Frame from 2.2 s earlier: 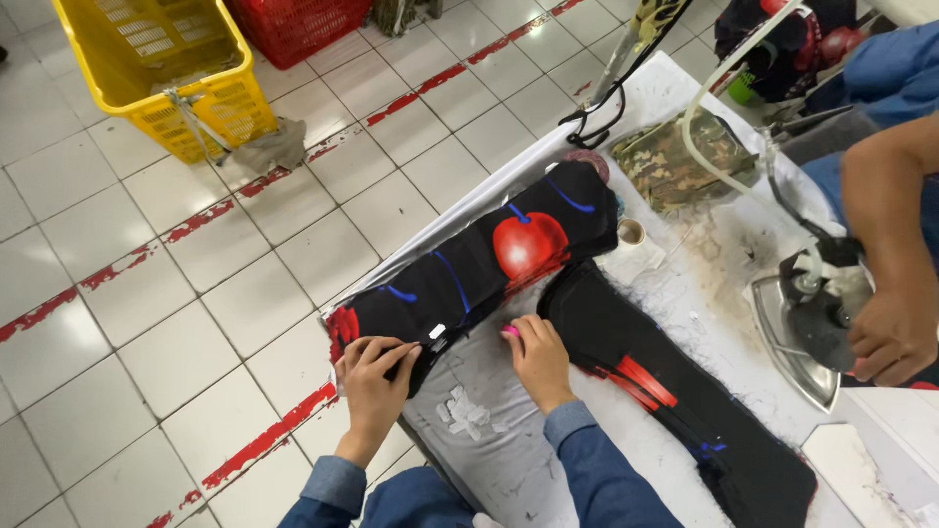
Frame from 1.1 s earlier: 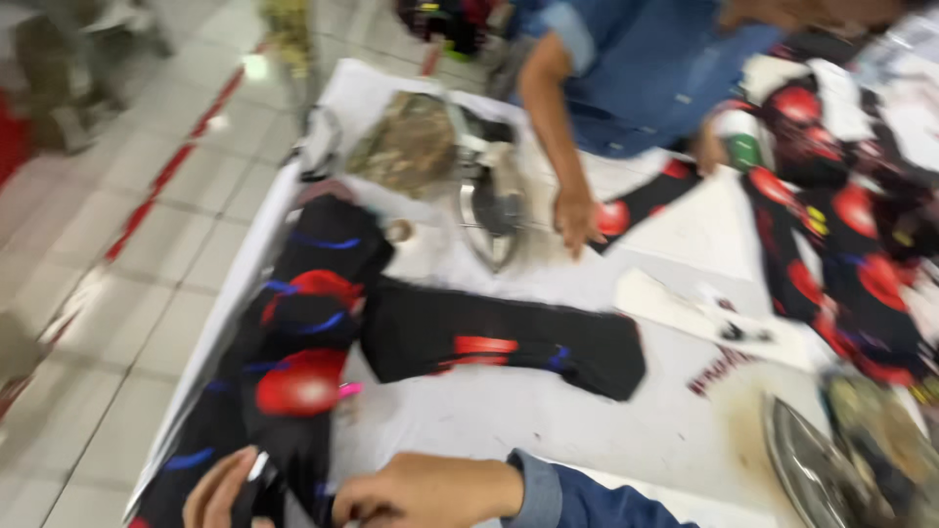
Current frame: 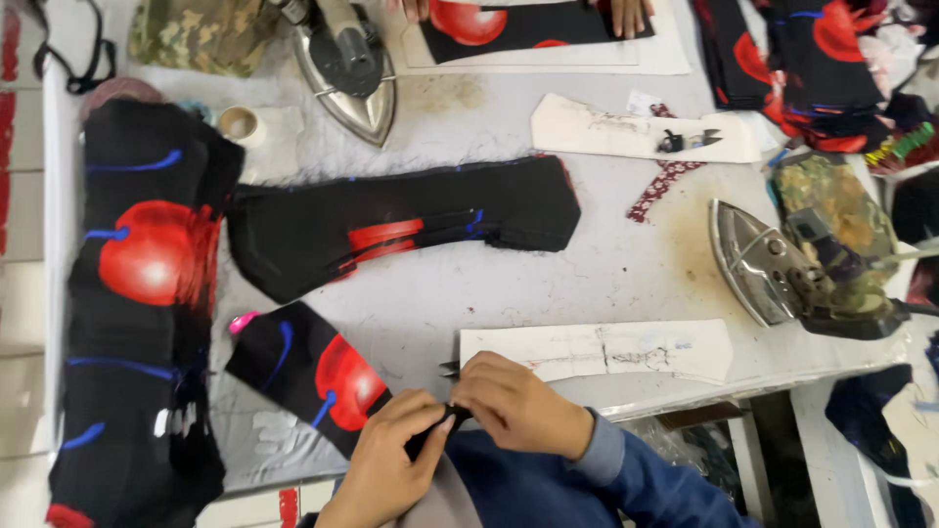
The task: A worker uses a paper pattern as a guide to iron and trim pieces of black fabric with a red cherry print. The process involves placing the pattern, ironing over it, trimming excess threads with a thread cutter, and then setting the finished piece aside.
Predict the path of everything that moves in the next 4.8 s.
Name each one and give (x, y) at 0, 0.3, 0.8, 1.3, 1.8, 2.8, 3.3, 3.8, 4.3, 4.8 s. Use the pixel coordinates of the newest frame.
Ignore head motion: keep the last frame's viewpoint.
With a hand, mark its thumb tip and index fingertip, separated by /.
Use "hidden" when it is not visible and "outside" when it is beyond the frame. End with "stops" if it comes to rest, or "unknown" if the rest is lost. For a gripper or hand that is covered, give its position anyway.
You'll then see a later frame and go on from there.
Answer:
black cherry-print fabric piece: (374, 411) (328, 424) (313, 451) (290, 455) (269, 466) outside outside (496, 479) (599, 368) (648, 270)
small white sticker: (438, 409) (444, 409) (441, 422) (439, 435) (437, 426) (367, 353) hidden hidden hidden hidden
left hand: (450, 419)/(450, 426) (448, 419)/(447, 432) (446, 440)/(428, 469) (446, 443)/(427, 471) (429, 437)/(433, 444) unknown
right hand: (462, 399)/(453, 400) (457, 404)/(438, 399) (447, 442)/(455, 434) (449, 477)/(437, 432) (441, 433)/(424, 421) (368, 354)/(374, 355) (313, 457)/(304, 452) (582, 423)/(582, 413) (637, 348)/(632, 344) (735, 295)/(719, 288)

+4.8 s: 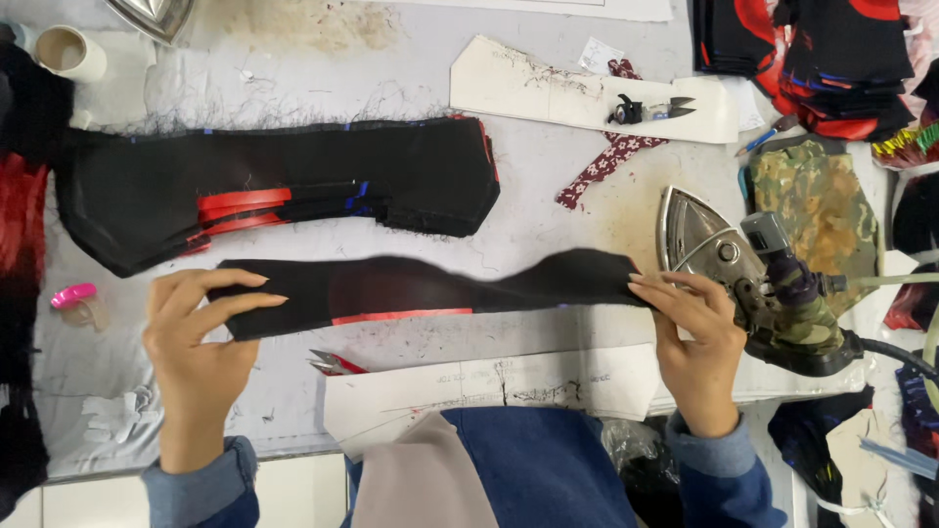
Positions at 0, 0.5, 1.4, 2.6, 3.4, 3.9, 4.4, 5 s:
black cherry-print fabric piece: (433, 290) (461, 294) (468, 256) stops
white paper pattern: (499, 384) (499, 384) (495, 384) (467, 291) (459, 290) (461, 289) stops
left hand: (271, 300)/(281, 299) (288, 288)/(272, 283) (305, 319)/(281, 329) (318, 280)/(300, 293) (319, 279)/(301, 292) (320, 279)/(298, 295) (289, 291)/(269, 294) (307, 301)/(272, 292)
right hand: (650, 301)/(628, 292) (606, 323)/(603, 292) (624, 352)/(655, 334) (615, 272)/(627, 273) (659, 310)/(667, 292) (617, 332)/(616, 308) (610, 331)/(609, 309) (584, 329)/(588, 314)

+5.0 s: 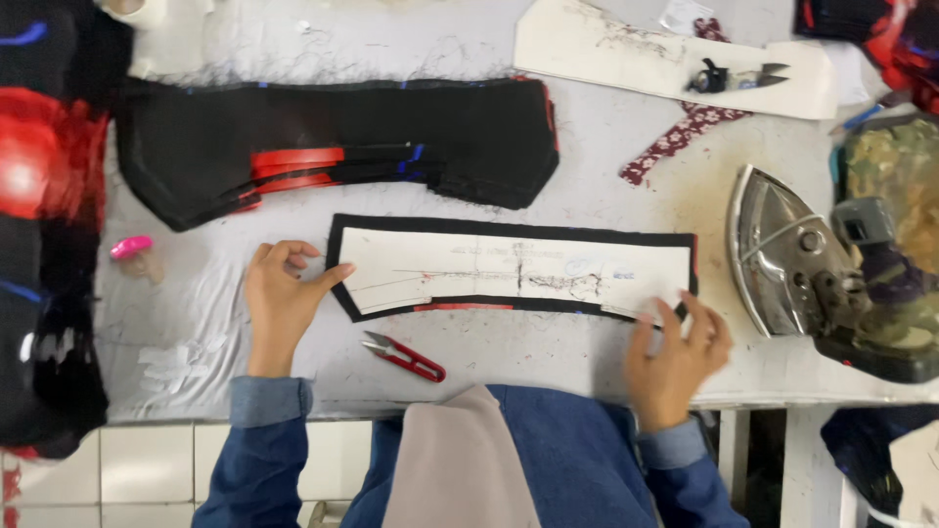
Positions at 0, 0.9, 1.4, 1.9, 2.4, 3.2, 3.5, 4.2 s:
red thread snips: (405, 356) (692, 355) (623, 343) (620, 318) (616, 319) (436, 315) (429, 312) (428, 315)
left hand: (352, 268)/(318, 258) (479, 295)/(501, 284) (594, 316)/(613, 293) (592, 314)/(616, 293) (591, 316)/(614, 297) (417, 310)/(433, 289) stops
right hand: (641, 316)/(645, 301) (671, 358)/(666, 337) (621, 334)/(587, 358) (610, 324)/(585, 352) (606, 324)/(583, 354) (443, 320)/(422, 358) stops

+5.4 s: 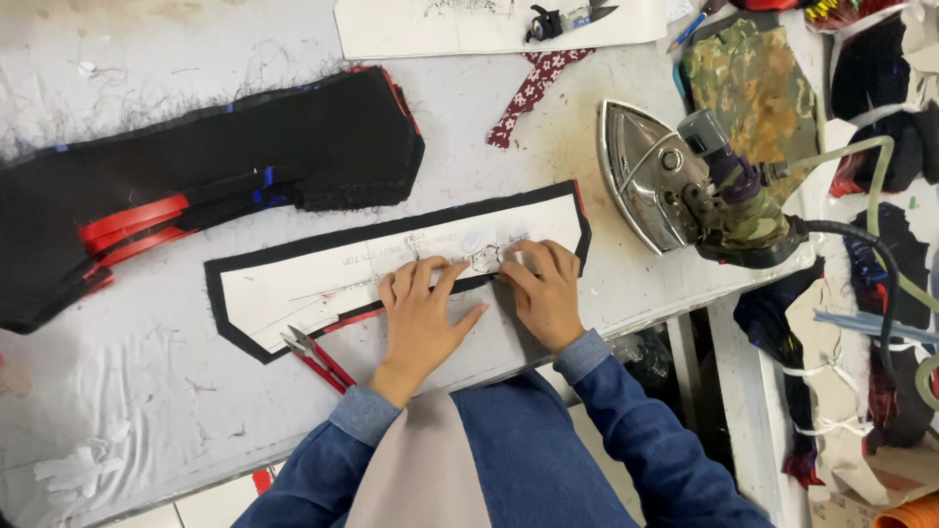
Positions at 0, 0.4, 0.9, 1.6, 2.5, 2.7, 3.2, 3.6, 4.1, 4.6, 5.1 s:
steam iron with camouflage-wrapped handle: (697, 191) (697, 191) (641, 237) (539, 285) (491, 304) (462, 291) (526, 266) (457, 318) (379, 289) (593, 261) (679, 181)
left hand: (477, 306)/(464, 266) (478, 275)/(459, 259) (481, 264)/(456, 260) (419, 303)/(380, 262) (365, 271)/(366, 261) (361, 319)/(316, 274) (344, 307)/(312, 274) (334, 305)/(303, 279) (191, 319)/(191, 297) (360, 305)/(279, 249) (294, 341)/(249, 327)
right hand: (509, 271)/(502, 270) (625, 179)/(642, 155) (636, 271)/(630, 235) (496, 318)/(514, 285) (432, 361)/(466, 320) (404, 343)/(430, 298) (484, 280)/(503, 242) (408, 376)/(422, 327) (301, 352)/(326, 303) (572, 271)/(589, 252) (495, 233)/(489, 208)

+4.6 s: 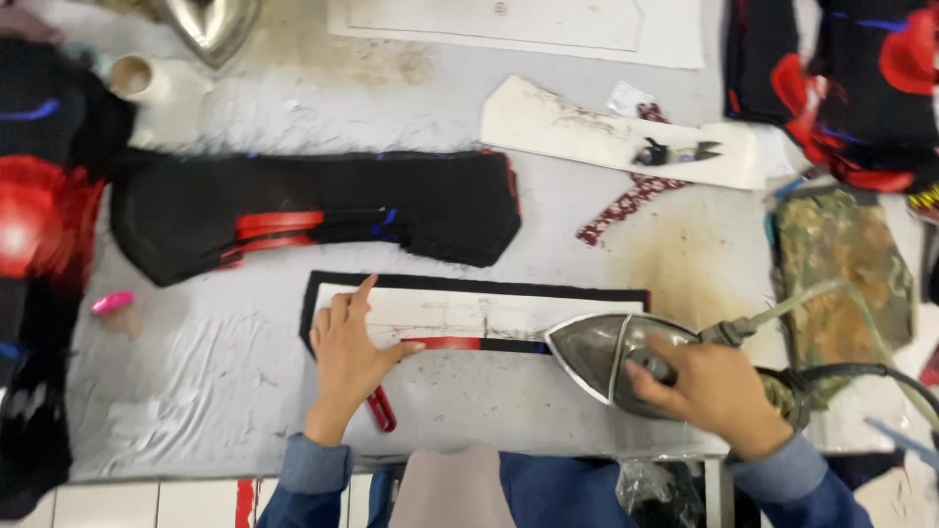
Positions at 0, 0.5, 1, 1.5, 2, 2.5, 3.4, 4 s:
black cherry-print fabric piece: (477, 286) (477, 286) (477, 286) (475, 312) (332, 197) (301, 196) stops
black cherry-print fabric piece: (22, 293) (22, 293) (22, 293) (22, 293) (22, 293) (22, 293) (14, 290) outside
white paper pattern: (477, 315) (484, 313) (452, 303) (448, 409) stops
steam iron with camouflage-wrapped handle: (653, 367) (746, 309) stops
small white sticker: outside outside outside outside outside outside (18, 401) (43, 394)
left hand: (427, 344)/(374, 276) (363, 359)/(330, 335) (312, 365)/(303, 328) (335, 316)/(316, 312) (100, 206)/(106, 208) (171, 395)/(165, 373) outside outside
right hand: (633, 369)/(653, 356) (566, 313)/(565, 289) (580, 321)/(567, 308) (604, 321)/(636, 303) (502, 176)/(526, 167) (285, 240)/(265, 215) (70, 337)/(37, 308) outside

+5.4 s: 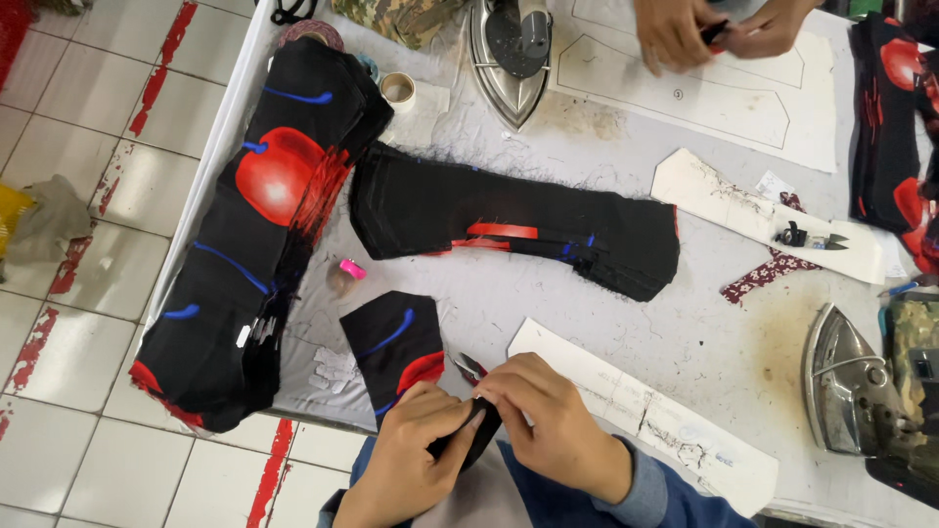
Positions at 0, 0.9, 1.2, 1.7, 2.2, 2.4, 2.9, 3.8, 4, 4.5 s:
black cherry-print fabric piece: (418, 389) (412, 384) (414, 387) (324, 411) (243, 433) (389, 371) (436, 374) (659, 420) (676, 345) (612, 369)
white paper pattern: (643, 415) (643, 415) (643, 415) (643, 415) (643, 415) (656, 425) (639, 414) (884, 462) stops
small white sticker: (477, 395) (474, 387) (482, 381) (415, 342) hidden hidden hidden hidden hidden hidden
right hand: (490, 391)/(479, 396) (481, 388)/(474, 395) (484, 374)/(482, 385) (413, 344)/(414, 349) (386, 408)/(370, 382) (541, 368)/(532, 349) (615, 397)/(635, 390) (834, 405)/(829, 393) (859, 399)/(850, 394) (774, 410)/(778, 404)

